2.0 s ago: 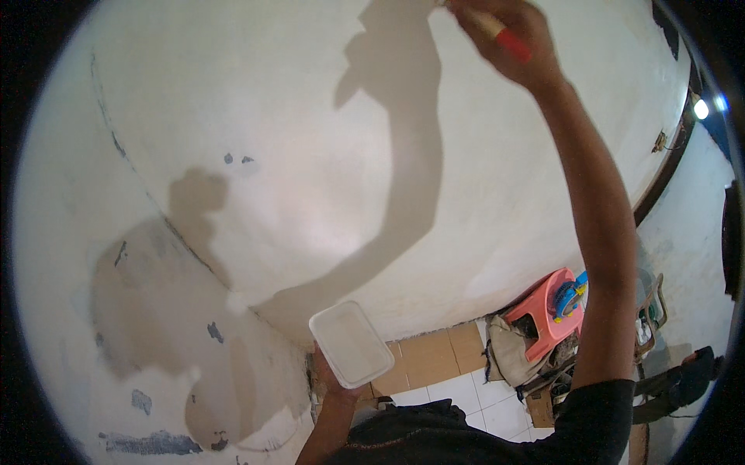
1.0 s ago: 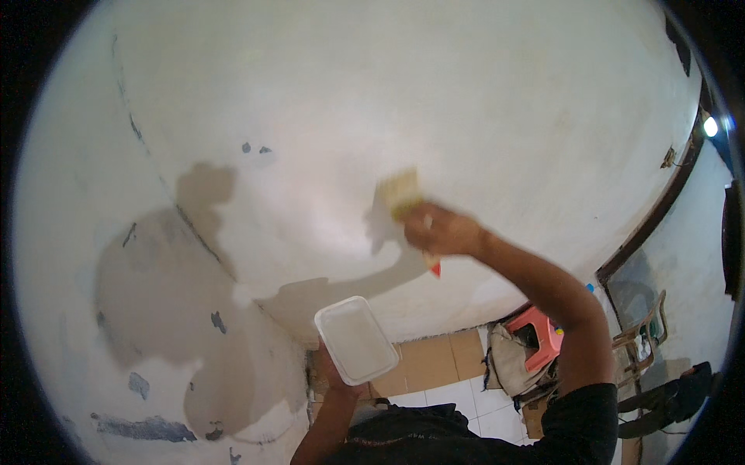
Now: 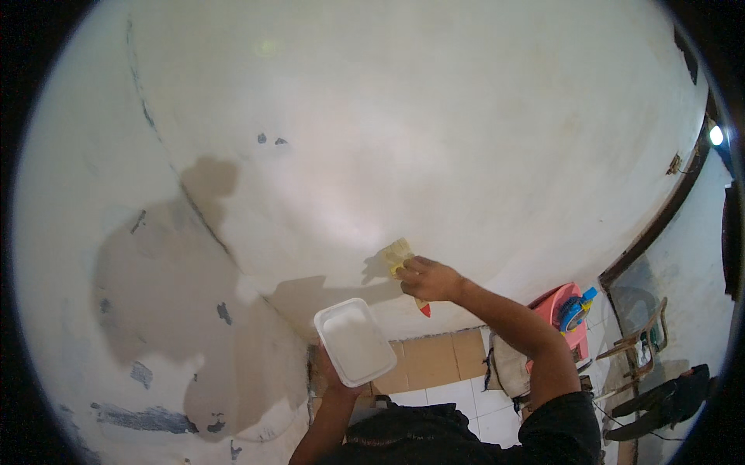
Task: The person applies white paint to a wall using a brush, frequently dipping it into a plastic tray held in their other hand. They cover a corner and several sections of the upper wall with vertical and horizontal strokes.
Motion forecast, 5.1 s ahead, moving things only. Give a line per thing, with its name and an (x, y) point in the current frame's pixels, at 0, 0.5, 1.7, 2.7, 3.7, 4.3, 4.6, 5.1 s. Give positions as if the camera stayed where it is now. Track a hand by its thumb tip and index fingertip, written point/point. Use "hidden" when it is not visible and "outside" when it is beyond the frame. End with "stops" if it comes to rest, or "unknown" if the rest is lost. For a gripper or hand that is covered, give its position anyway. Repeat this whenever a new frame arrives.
wooden paintbrush with red tip: (409, 276) (481, 77) (401, 286) (409, 225) (389, 220) (392, 180) (371, 279) (365, 177)
white plastic paint tray: (355, 342) (353, 353) (334, 384) (324, 374) (330, 377) (330, 379) (333, 379) (325, 381)
left hand: (327, 333)/(349, 319) (319, 346)/(347, 329) (299, 379)/(325, 360) (289, 370)/(314, 349) (295, 373)/(319, 353) (292, 375)/(319, 354) (299, 373)/(322, 355) (291, 376)/(315, 355)
right hand: (414, 282)/(404, 278) (471, 85)/(468, 72) (405, 292)/(403, 290) (404, 234)/(393, 223) (388, 230)/(381, 226) (383, 189)/(372, 185) (372, 284)/(369, 279) (357, 195)/(345, 185)

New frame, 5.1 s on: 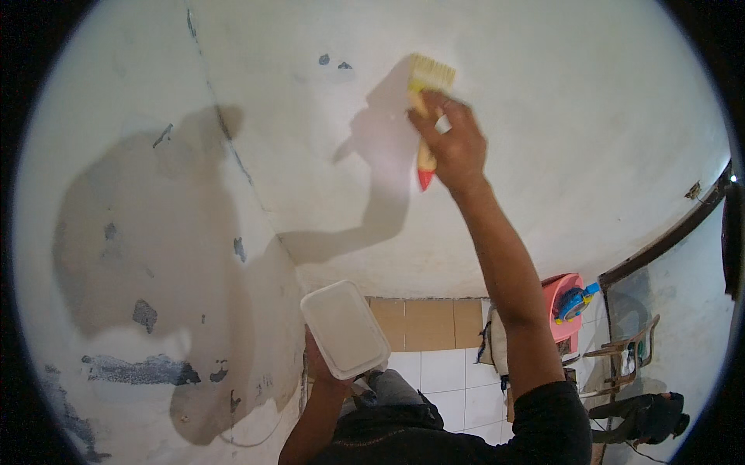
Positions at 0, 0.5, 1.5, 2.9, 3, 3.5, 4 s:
wooden paintbrush with red tip: (428, 119) (397, 172) (416, 143) (499, 110) (477, 144) (482, 170) (448, 248)
white plastic paint tray: (345, 330) (345, 330) (346, 329) (348, 327) (349, 329) (352, 334) (363, 332)
left hand: (308, 321)/(337, 301) (304, 323)/(334, 302) (311, 321)/(338, 303) (309, 322)/(337, 300) (310, 323)/(339, 301) (314, 326)/(342, 307) (325, 323)/(354, 304)
right hand: (415, 136)/(407, 122) (394, 184)/(381, 170) (407, 156)/(403, 142) (491, 124)/(483, 109) (473, 157)/(467, 141) (481, 181)/(468, 166) (449, 255)/(442, 243)

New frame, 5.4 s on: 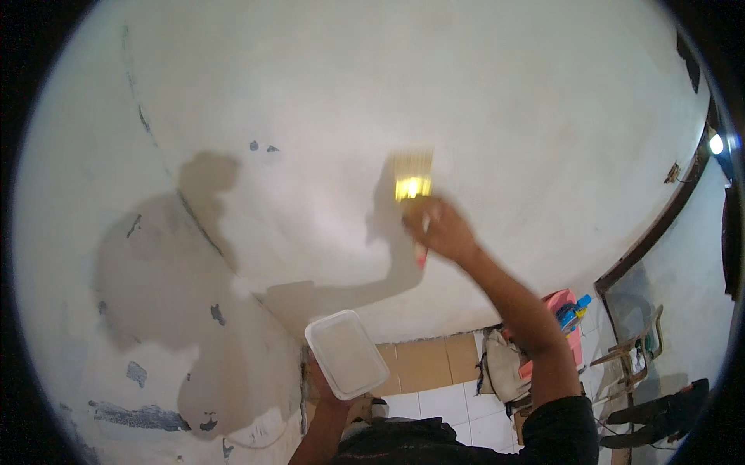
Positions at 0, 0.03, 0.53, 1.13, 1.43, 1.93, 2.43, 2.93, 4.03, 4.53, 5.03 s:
wooden paintbrush with red tip: (416, 209) (406, 259) (492, 2) (411, 205) (486, 20) (418, 270) (452, 128) (443, 196) (469, 40) (399, 290) (430, 91)
right hand: (413, 233)/(412, 221) (411, 262)/(405, 256) (475, 7)/outside (408, 218)/(404, 209) (464, 17)/(464, 10) (423, 282)/(417, 277) (443, 125)/(447, 105) (438, 204)/(432, 197) (449, 49)/(441, 34) (402, 296)/(395, 293) (413, 87)/(413, 66)

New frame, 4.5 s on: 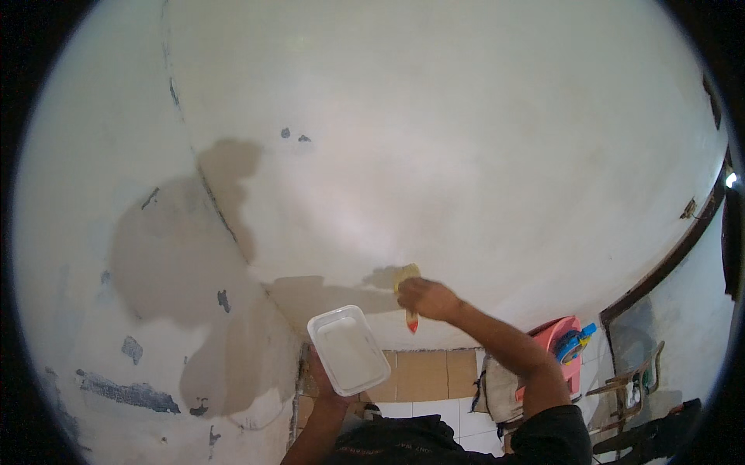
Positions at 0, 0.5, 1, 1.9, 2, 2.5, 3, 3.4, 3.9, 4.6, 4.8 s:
wooden paintbrush with red tip: (410, 299) (469, 100) (397, 313) (395, 308) (403, 305) (485, 140) (417, 314) (436, 302) (405, 339) (398, 353) (392, 360)
white plastic paint tray: (349, 350) (349, 353) (346, 349) (357, 345) (359, 344) (352, 350) (354, 350) (364, 348) (371, 347) stops
left hand: (312, 344)/(339, 327) (315, 347)/(337, 329) (312, 342)/(336, 327) (323, 337)/(349, 320) (326, 337)/(350, 324) (321, 340)/(346, 324) (322, 343)/(345, 330) (335, 339)/(357, 327) (341, 334)/(368, 320) stops
right hand: (411, 305)/(405, 301) (452, 94)/(455, 73) (397, 323)/(391, 318) (396, 318)/(390, 312) (403, 314)/(397, 308) (477, 136)/(474, 121) (416, 323)/(411, 318) (425, 307)/(427, 293) (397, 342)/(403, 330) (392, 358)/(396, 346) (382, 367)/(387, 354)

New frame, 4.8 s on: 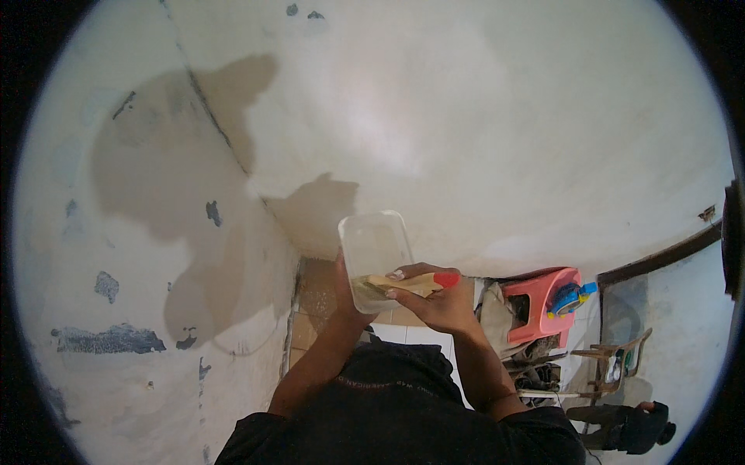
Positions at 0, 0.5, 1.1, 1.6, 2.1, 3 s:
wooden paintbrush with red tip: (403, 285) (407, 271) (399, 244) (394, 263) (398, 274) (422, 265)
right hand: (391, 292)/(398, 276) (396, 274)/(405, 263) (389, 242)/(398, 238) (387, 263)/(396, 261) (391, 283)/(395, 270) (422, 274)/(422, 265)

